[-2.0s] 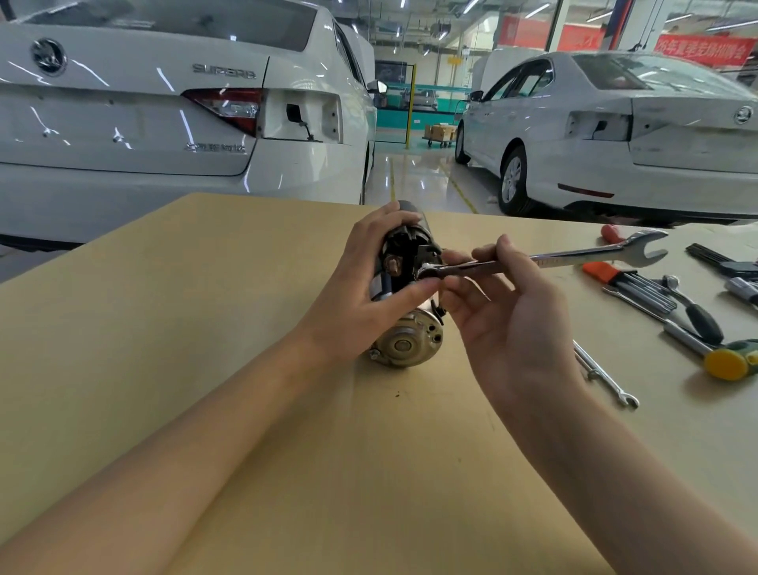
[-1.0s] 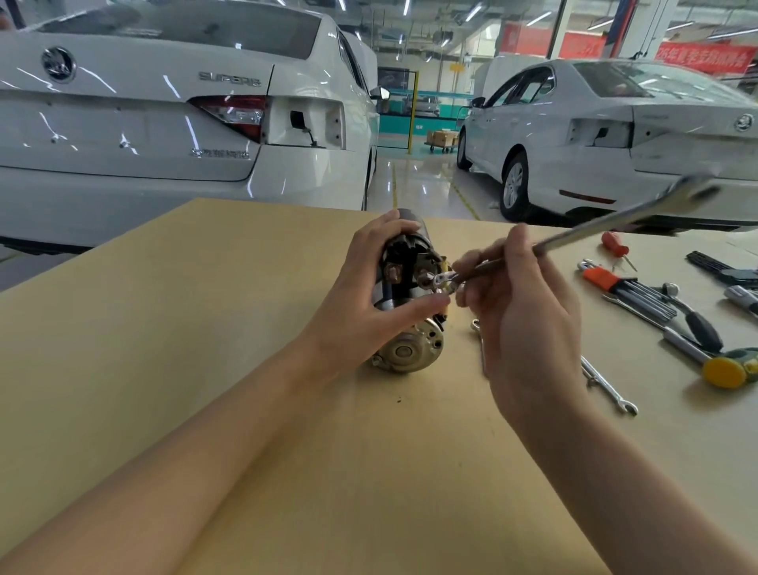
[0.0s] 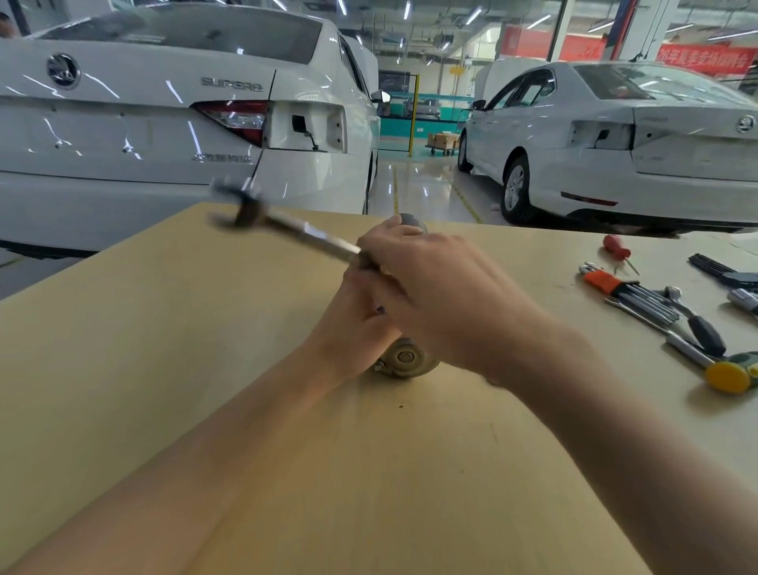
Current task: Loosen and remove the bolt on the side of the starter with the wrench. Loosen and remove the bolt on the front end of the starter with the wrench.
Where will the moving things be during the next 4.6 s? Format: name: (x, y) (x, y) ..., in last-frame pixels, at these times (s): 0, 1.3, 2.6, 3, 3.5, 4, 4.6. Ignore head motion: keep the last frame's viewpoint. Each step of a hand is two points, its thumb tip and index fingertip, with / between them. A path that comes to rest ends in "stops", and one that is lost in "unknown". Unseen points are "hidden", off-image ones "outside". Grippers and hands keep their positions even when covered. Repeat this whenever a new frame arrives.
large combination wrench: (326, 243) (523, 299) (566, 376) (566, 376) (566, 376) (566, 376) hidden
small combination wrench: hidden (517, 371) (517, 371) (517, 371) (514, 367) (528, 295) (448, 261)
left hand: (425, 297)/(431, 241) (424, 295)/(409, 233) (401, 286)/(396, 233) (403, 287)/(393, 226) (408, 292)/(397, 219) (406, 291)/(398, 221) (389, 297)/(385, 276)
right hand: (353, 262)/(363, 272) (515, 287)/(506, 302) (587, 289)/(592, 310) (523, 346)/(539, 360) (513, 378)/(538, 393) (508, 283)/(508, 305) (388, 266)/(412, 235)

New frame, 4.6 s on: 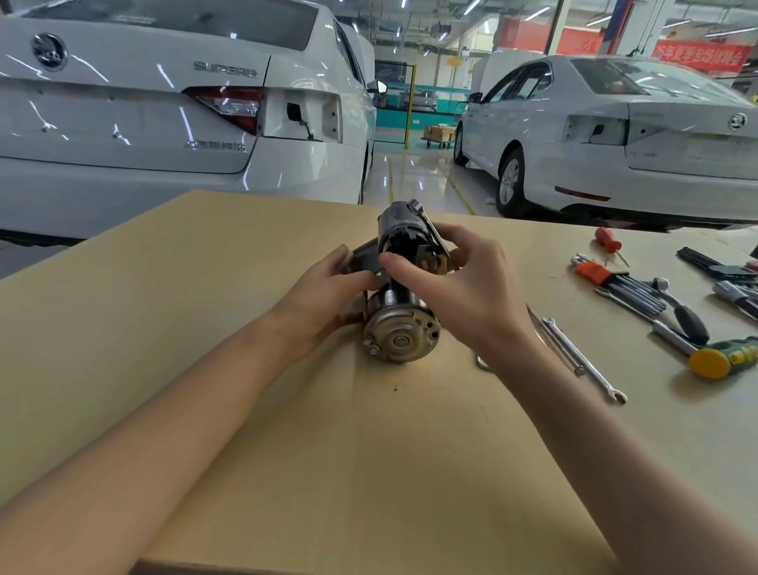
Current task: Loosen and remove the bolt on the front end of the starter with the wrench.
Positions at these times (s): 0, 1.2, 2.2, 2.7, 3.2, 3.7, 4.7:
starter motor: (399, 288) (402, 285) (397, 264) (393, 274) (393, 274) (399, 275) (401, 275)
small combination wrench: (443, 247) (479, 274) (479, 288) (486, 271) (495, 253) (480, 262) (473, 257)
left hand: (385, 283)/(381, 263) (384, 273)/(377, 312) (374, 255)/(361, 258) (390, 264)/(373, 237) (424, 310)/(389, 239) (434, 303)/(402, 239) (411, 294)/(414, 252)
right hand: (385, 251)/(408, 221) (432, 265)/(440, 262) (428, 274)/(435, 299) (408, 317)/(417, 335) (468, 235)/(454, 273) (485, 251)/(457, 261) (471, 256)/(450, 256)

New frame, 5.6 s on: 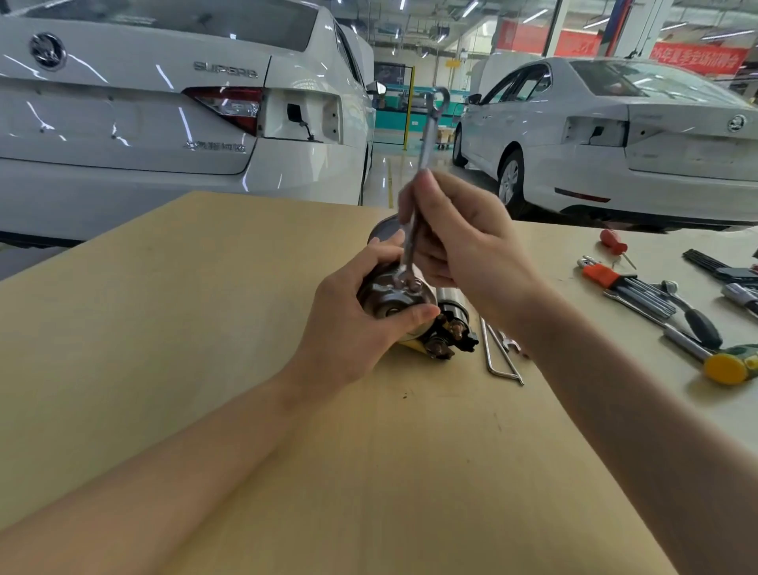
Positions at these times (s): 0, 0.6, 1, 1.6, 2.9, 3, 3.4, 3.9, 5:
small combination wrench: (420, 190) (511, 259) (493, 285) (498, 283) (500, 279) (500, 280) (503, 278) (396, 181) (507, 239)
left hand: (439, 311)/(420, 265) (442, 311)/(389, 242) (453, 319)/(368, 248) (434, 305)/(377, 238) (436, 305)/(370, 229) (441, 302)/(369, 228) (435, 302)/(370, 232) (429, 310)/(375, 234) (445, 300)/(376, 236)
right hand: (416, 179)/(403, 220) (497, 249)/(480, 265) (472, 279)/(453, 292) (472, 271)/(461, 282) (482, 268)/(466, 275) (483, 268)/(469, 277) (479, 269)/(463, 276) (393, 195)/(390, 232) (470, 250)/(462, 263)

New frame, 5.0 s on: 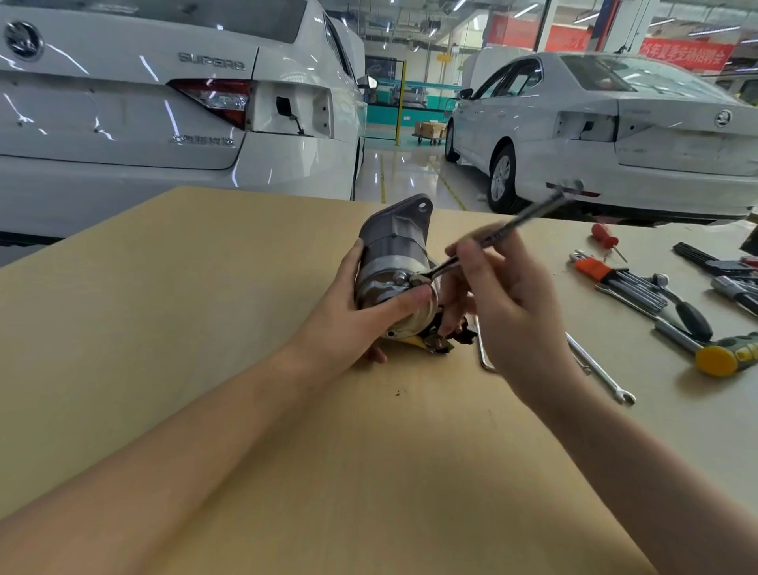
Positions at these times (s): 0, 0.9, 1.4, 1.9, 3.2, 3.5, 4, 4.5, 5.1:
small combination wrench: (500, 232) (492, 273) (483, 278) (389, 203) (498, 259) (415, 195) (499, 289) (460, 301) (449, 309)
left hand: (437, 295)/(367, 230) (432, 298)/(361, 232) (431, 298)/(365, 231) (429, 299)/(382, 238) (430, 301)/(367, 233) (430, 300)/(377, 237) (445, 308)/(367, 235) stops
right hand: (463, 243)/(455, 257) (471, 266)/(452, 275) (472, 267)/(452, 272) (385, 233)/(380, 238) (463, 259)/(472, 258) (401, 236)/(384, 219) (468, 282)/(475, 276) (446, 299)/(451, 289) (443, 307)/(445, 309)

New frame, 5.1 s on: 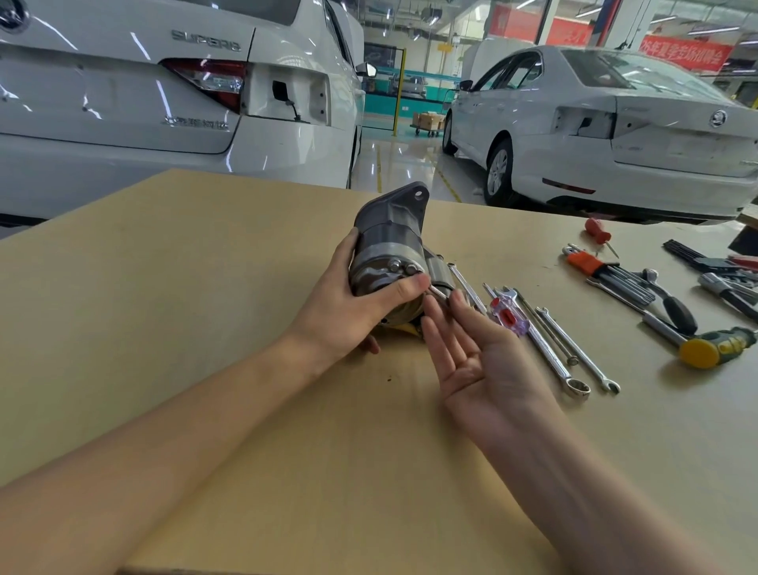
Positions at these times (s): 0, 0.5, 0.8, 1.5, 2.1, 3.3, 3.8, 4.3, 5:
small combination wrench: (443, 296) (444, 290) (443, 289) (448, 136) (491, 250) (490, 265) (490, 262) (350, 202) (483, 285)
left hand: (440, 280)/(366, 223) (429, 281)/(363, 218) (437, 271)/(366, 222) (440, 311)/(369, 219) (430, 288)/(364, 220) (433, 293)/(365, 220) (431, 288)/(365, 222) (413, 286)/(374, 232) (441, 286)/(365, 222)
right hand: (437, 294)/(439, 296) (439, 293)/(439, 290) (446, 287)/(441, 287) (433, 164)/(417, 153) (462, 249)/(469, 245) (459, 264)/(476, 253) (462, 257)/(477, 253) (383, 229)/(363, 194) (446, 276)/(456, 269)

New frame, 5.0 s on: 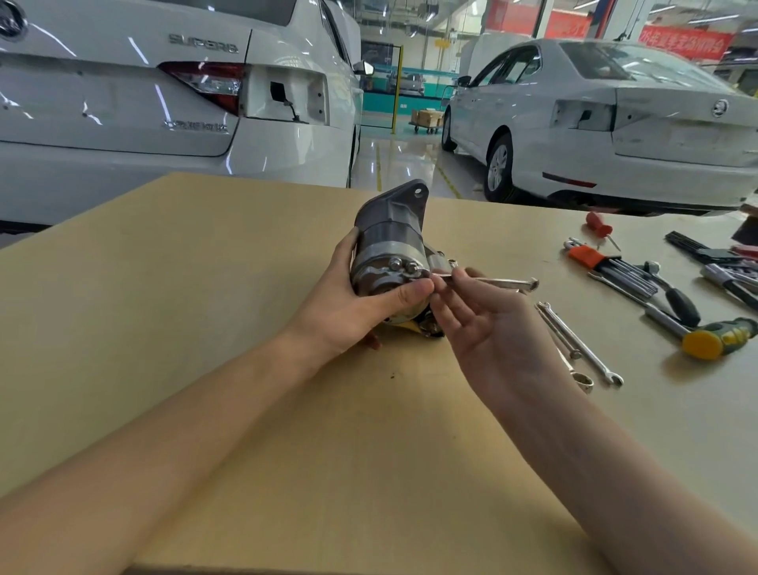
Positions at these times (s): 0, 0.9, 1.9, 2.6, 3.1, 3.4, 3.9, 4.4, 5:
starter motor: (394, 255) (394, 258) (394, 256) (394, 256) (393, 256) (375, 263) (394, 255) (394, 256) (376, 263)
small combination wrench: (483, 281) (413, 163) (485, 227) (494, 249) (488, 232) (342, 206) (494, 245) (488, 257) (339, 214)
left hand: (442, 283)/(365, 220) (431, 279)/(368, 222) (423, 285)/(363, 219) (425, 287)/(369, 225) (425, 282)/(366, 225) (409, 295)/(371, 244) (425, 289)/(370, 226) (425, 290)/(366, 225) (414, 294)/(373, 245)
right hand: (446, 273)/(456, 265) (405, 196)/(392, 156) (443, 244)/(453, 225) (462, 252)/(475, 243) (447, 243)/(462, 234) (379, 235)/(355, 215) (461, 250)/(473, 242) (450, 258)/(462, 252) (378, 243)/(348, 211)

